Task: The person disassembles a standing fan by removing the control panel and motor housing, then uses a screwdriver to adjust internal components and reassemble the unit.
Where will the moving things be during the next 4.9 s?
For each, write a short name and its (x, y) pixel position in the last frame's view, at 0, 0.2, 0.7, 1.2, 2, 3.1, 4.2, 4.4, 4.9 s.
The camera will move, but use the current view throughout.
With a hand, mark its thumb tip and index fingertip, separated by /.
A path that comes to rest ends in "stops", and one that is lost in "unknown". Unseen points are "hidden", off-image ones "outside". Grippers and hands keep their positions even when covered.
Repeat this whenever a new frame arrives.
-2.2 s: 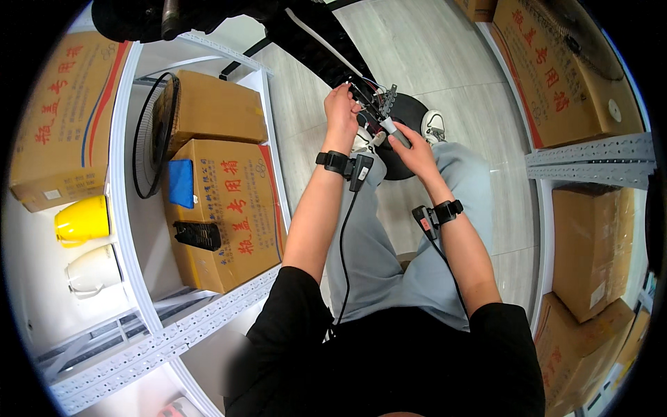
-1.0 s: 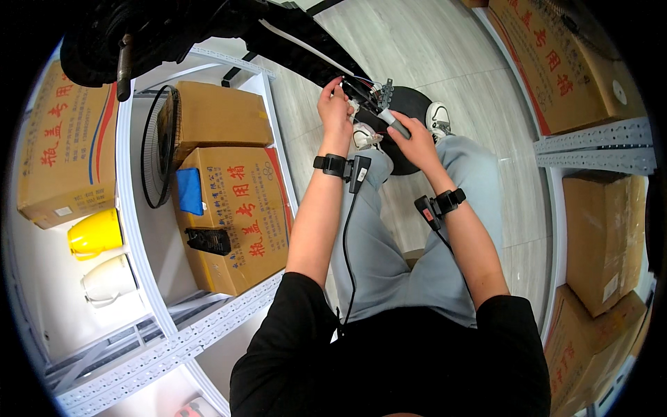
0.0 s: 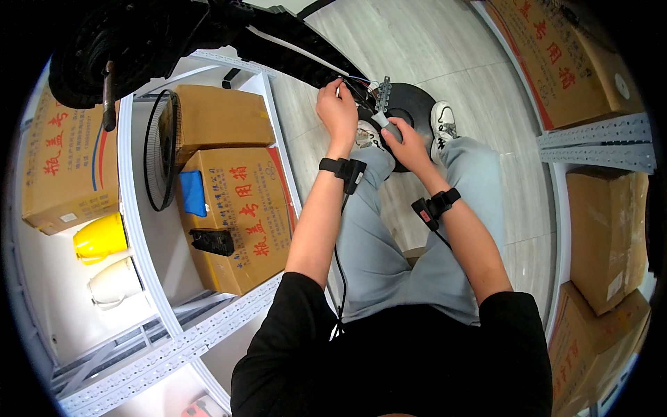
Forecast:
left hand: (342, 84)/(340, 81) (343, 86)/(341, 81) (341, 86)/(339, 77) (341, 85)/(338, 78) (339, 85)/(339, 78) (348, 91)/(337, 82) (363, 95)/(376, 90) stops
right hand: (383, 132)/(388, 120) (379, 133)/(382, 124) (376, 134)/(376, 127) (375, 135)/(379, 126) (376, 136)/(382, 124) (380, 127)/(375, 127) (389, 123)/(383, 127) (395, 122)/(387, 126) (397, 121)/(387, 129)

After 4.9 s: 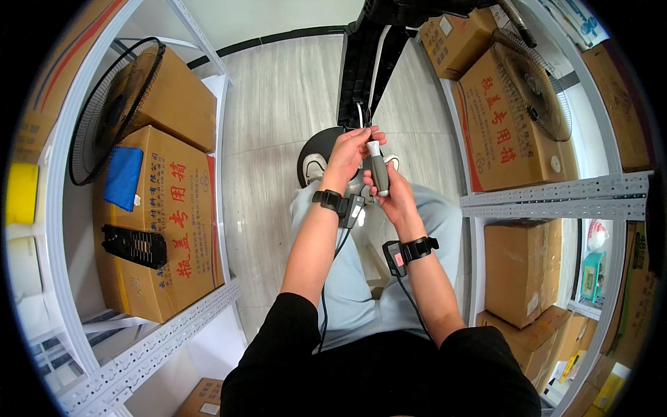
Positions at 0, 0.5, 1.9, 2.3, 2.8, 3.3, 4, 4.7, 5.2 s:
gray-handled screwdriver: (374, 150) (377, 150) (378, 149) (375, 148) (375, 147) (374, 145) (376, 149) (427, 111) (392, 93)
left hand: (368, 129)/(377, 129) (368, 131)/(376, 129) (368, 131)/(374, 126) (367, 132)/(373, 127) (368, 133)/(372, 126) (366, 131)/(371, 125) (365, 134)/(370, 127) (342, 139)/(331, 126) (349, 142)/(335, 118)
right hand: (392, 160)/(376, 164) (384, 161)/(380, 163) (374, 161)/(382, 155) (383, 153)/(373, 156) (385, 152)/(371, 153) (384, 153)/(369, 153) (376, 157)/(372, 159) (408, 116)/(412, 113) (377, 89)/(378, 96)

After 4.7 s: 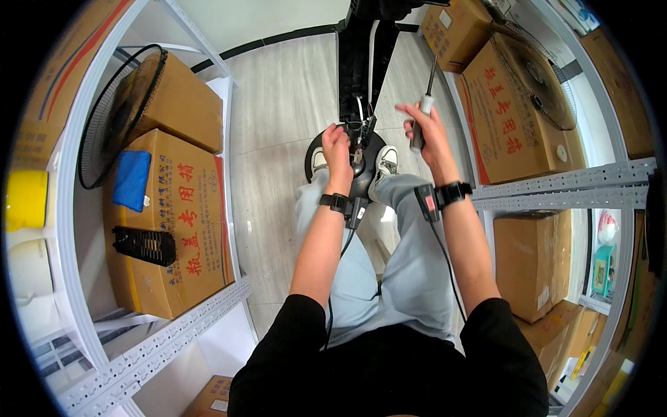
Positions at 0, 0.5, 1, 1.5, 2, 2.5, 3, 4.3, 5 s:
gray-handled screwdriver: (426, 103) (391, 87) (398, 96) (403, 97) (393, 93) (400, 97) (411, 107) (406, 186) (362, 208)
black standing fan: (363, 60) (366, 65) (376, 65) (384, 66) (369, 69) (382, 67) (395, 66) (403, 76) (403, 76)
black slotted control panel cover: (145, 245) (145, 245) (145, 245) (145, 245) (145, 245) (145, 245) (145, 245) (147, 250) (258, 203)
left hand: (344, 135)/(334, 123) (351, 137)/(338, 114) (358, 139)/(344, 115) (384, 105)/(350, 58) (461, 44)/outside (426, 2)/outside (274, 6)/outside (169, 247)/(176, 241) (268, 250)/(283, 243)
right hand: (408, 108)/(412, 106) (376, 83)/(378, 90) (382, 90)/(382, 97) (388, 90)/(389, 100) (378, 89)/(376, 96) (387, 91)/(385, 100) (400, 106)/(400, 104) (391, 190)/(388, 177) (350, 217)/(338, 204)

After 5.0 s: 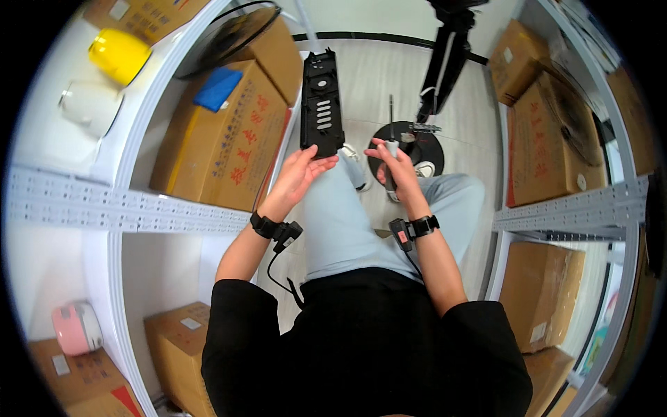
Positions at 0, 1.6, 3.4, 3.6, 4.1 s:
gray-handled screwdriver: (392, 147) (433, 141) (398, 77) (398, 74) (388, 94)
black slotted control panel cover: (322, 103) (350, 99) (328, 107) (336, 111) (359, 117)
round white fan timer: hidden hidden (376, 85) (375, 88) (373, 114)
left hand: (313, 146)/(325, 149) (349, 107)/(356, 106) (334, 122)/(333, 116) (342, 122)/(341, 117) (363, 124)/(367, 112)
right hand: (380, 147)/(375, 143) (432, 145)/(431, 133) (385, 82)/(390, 85) (383, 81)/(387, 84) (379, 103)/(382, 106)

